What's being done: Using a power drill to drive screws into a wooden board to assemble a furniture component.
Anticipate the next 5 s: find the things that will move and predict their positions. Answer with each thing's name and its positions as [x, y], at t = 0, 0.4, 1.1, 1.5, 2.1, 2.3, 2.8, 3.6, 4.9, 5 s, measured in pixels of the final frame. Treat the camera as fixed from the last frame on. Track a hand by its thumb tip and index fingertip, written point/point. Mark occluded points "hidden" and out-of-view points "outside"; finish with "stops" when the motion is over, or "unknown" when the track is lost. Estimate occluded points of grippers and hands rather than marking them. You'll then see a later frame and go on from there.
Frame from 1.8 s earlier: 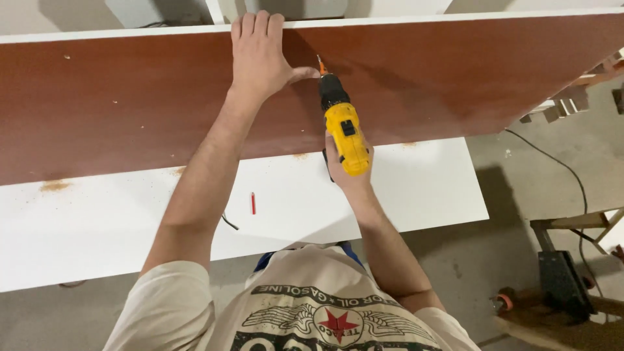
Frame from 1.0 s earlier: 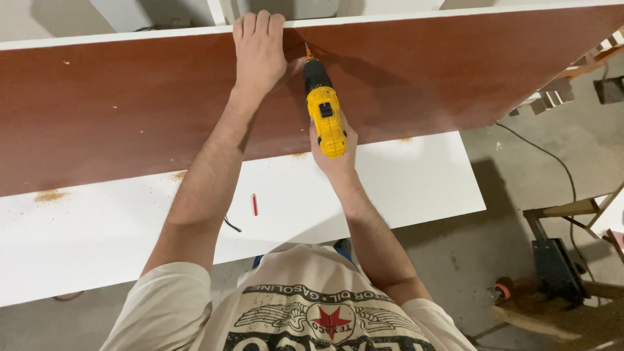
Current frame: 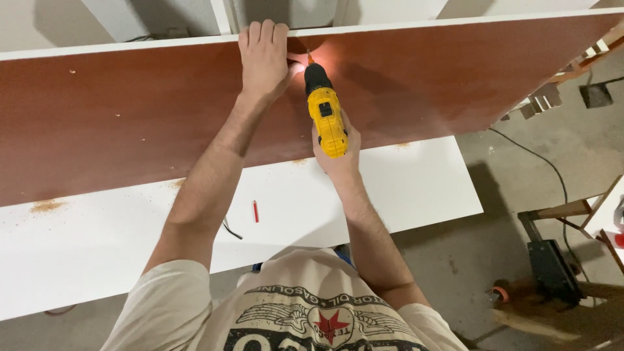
yellow cordless drill: [325, 110] [323, 106] [323, 100] [325, 103] [402, 151] [445, 142] [513, 99] [505, 93] [501, 87] [500, 87]
orange countersink drill bit: [310, 59] [310, 55] [309, 52] [310, 55] [385, 93] [433, 83] [508, 49] [499, 44] [496, 40] [495, 41]
left hand: [300, 64]/[283, 37] [299, 63]/[283, 35] [292, 60]/[284, 37] [295, 61]/[283, 38] [346, 153]/[336, 151] [399, 111]/[387, 85] [486, 61]/[454, 22] [468, 59]/[447, 28] [440, 48]/[447, 31] [432, 40]/[449, 32]
right hand: [314, 124]/[331, 106] [314, 123]/[329, 105] [315, 118]/[329, 100] [314, 122]/[328, 106] [384, 155]/[388, 157] [427, 146]/[429, 148] [498, 108]/[507, 100] [493, 103]/[500, 92] [490, 97]/[497, 87] [490, 97]/[499, 84]

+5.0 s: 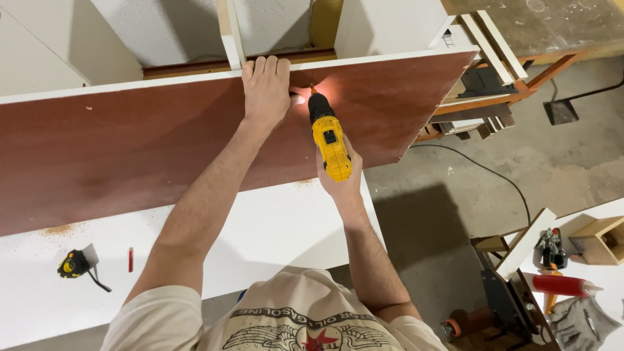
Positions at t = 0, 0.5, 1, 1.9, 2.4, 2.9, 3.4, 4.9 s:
yellow cordless drill: [329, 137] [326, 133] [328, 136] [308, 215] [181, 217] [173, 202] [169, 199] [164, 191]
orange countersink drill bit: [313, 90] [311, 88] [312, 90] [280, 161] [158, 170] [155, 157] [151, 155] [147, 150]
left hand: [270, 85]/[282, 78] [269, 83]/[281, 77] [282, 84]/[281, 75] [235, 179]/[226, 183] unknown
right hand: [319, 148]/[328, 134] [317, 144]/[326, 139] [319, 149]/[328, 145] [290, 216]/[300, 216] [174, 227]/[182, 212] [162, 212]/[174, 199] [158, 209]/[169, 199] [154, 203]/[166, 191]

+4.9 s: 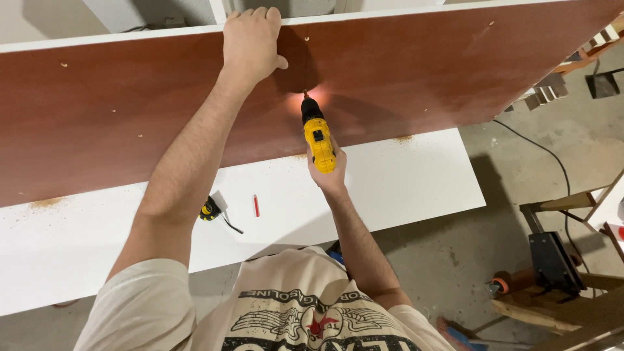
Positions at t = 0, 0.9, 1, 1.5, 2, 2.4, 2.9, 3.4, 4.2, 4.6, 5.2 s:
yellow cordless drill: [318, 136] [326, 150] [343, 160] [453, 147] [466, 126] [461, 123] [464, 121] [465, 122] [467, 121] [465, 120] [464, 116]
orange countersink drill bit: [306, 95] [310, 105] [325, 114] [448, 99] [460, 88] [455, 84] [458, 82] stops
left hand: [288, 66]/[267, 34] [288, 67]/[268, 32] [288, 68]/[269, 31] [422, 82]/[428, 39] [454, 47]/[453, 7] [451, 47]/[449, 9] [450, 48]/[446, 16] [452, 47]/[448, 10] [451, 48]/[449, 17] stops
right hand: [309, 147]/[318, 137] [315, 161]/[324, 157] [330, 167]/[341, 161] [464, 153]/[460, 138] [458, 134]/[464, 129] [452, 131]/[459, 128] [454, 129]/[461, 127] [454, 130]/[461, 133] [457, 128]/[463, 132] stops

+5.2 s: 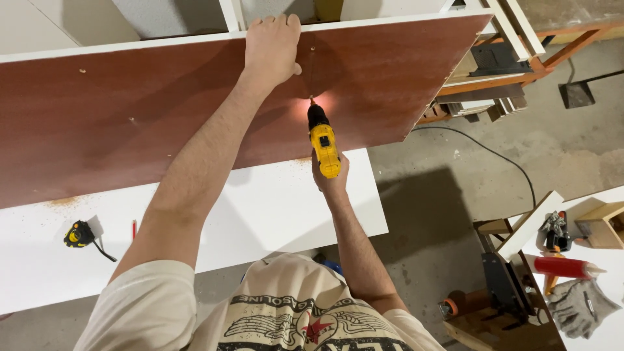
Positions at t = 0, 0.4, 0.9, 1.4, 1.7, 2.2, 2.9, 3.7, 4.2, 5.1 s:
yellow cordless drill: [324, 141] [324, 139] [326, 140] [326, 140] [344, 182] [352, 213] [264, 249] [323, 321] outside outside
yellow and black tape measure: [79, 235] [79, 235] [79, 235] [79, 235] [79, 235] [79, 235] [79, 235] [268, 252] [470, 303] outside
orange countersink drill bit: [312, 101] [313, 100] [313, 101] [314, 102] [328, 139] [327, 172] [221, 215] [324, 268] outside outside
left hand: [298, 72]/[287, 39] [300, 72]/[288, 42] [301, 71]/[288, 38] [302, 70]/[288, 38] [303, 69]/[295, 18] [288, 216]/[274, 218] [155, 224]/[153, 218] [270, 267]/[269, 241] [456, 310]/[464, 287] outside
right hand: [316, 151]/[323, 160] [316, 147]/[324, 157] [317, 148]/[323, 151] [317, 148]/[324, 150] [331, 186]/[338, 182] [339, 217]/[346, 220] [250, 254]/[259, 261] [312, 312]/[314, 315] outside outside

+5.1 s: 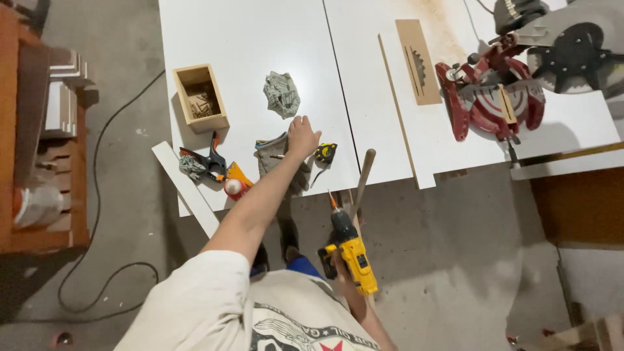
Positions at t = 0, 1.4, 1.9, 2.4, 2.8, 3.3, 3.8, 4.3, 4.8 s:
yellow cordless drill: [353, 253] [339, 207] [334, 192] [293, 225] [263, 305] [249, 332] [238, 336] [224, 327] [197, 319]
orange countersink drill bit: [332, 201] [285, 158] [279, 154] stops
silver screwdriver bit: [277, 156] hidden [288, 171] [208, 240] outside outside outside outside outside
left hand: [321, 132]/[305, 119] [275, 163]/[274, 163] [298, 183]/[290, 180] [161, 223]/[190, 225] [115, 341]/[149, 332] outside outside outside outside
right hand: [341, 262]/[337, 268] [327, 206]/[339, 197] [325, 187]/[333, 188] [263, 228]/[266, 228] [244, 290]/[248, 287] [283, 320]/[285, 318] [285, 317]/[287, 317] [230, 317]/[238, 321] [231, 302]/[243, 312]

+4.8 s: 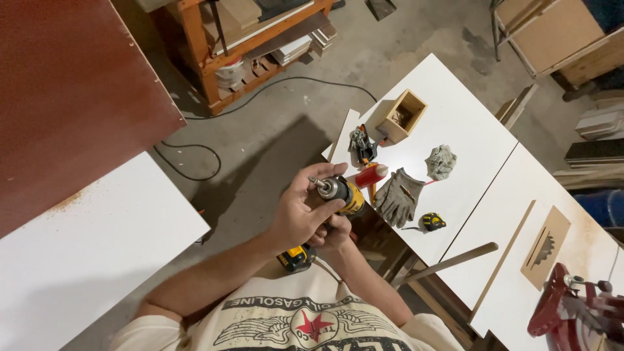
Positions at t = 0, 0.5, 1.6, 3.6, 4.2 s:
yellow cordless drill: [341, 198] [324, 206] [318, 200] hidden hidden
left hand: [341, 202]/[329, 161] [280, 213]/[278, 204] [318, 208]/[321, 158] [130, 342]/outside outside
right hand: [335, 219]/[326, 234] [324, 213]/[323, 194] [304, 207]/[312, 189] [289, 237]/[296, 233] outside

